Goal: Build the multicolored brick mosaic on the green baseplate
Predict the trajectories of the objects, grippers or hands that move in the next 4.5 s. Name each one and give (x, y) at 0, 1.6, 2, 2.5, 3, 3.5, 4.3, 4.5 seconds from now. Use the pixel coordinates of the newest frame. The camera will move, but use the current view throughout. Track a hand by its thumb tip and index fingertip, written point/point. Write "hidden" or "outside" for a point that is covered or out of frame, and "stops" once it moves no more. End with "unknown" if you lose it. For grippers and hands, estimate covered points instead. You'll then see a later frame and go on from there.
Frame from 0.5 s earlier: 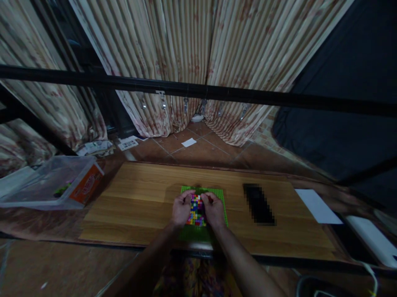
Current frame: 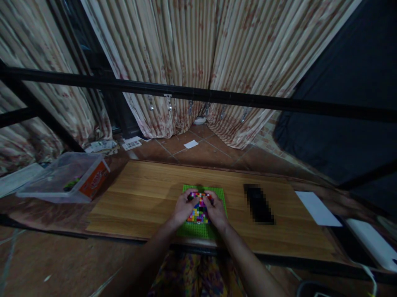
left hand: (199, 198)/(199, 192) (187, 198)/(188, 195) (187, 187)/(195, 186) unknown
right hand: (204, 197)/(203, 193) (192, 215)/(207, 198) (189, 187)/(193, 176) (189, 177)/(197, 169) (196, 175)/(203, 168) (202, 182)/(206, 177) (210, 214)/(214, 200) (198, 230)/(200, 210)

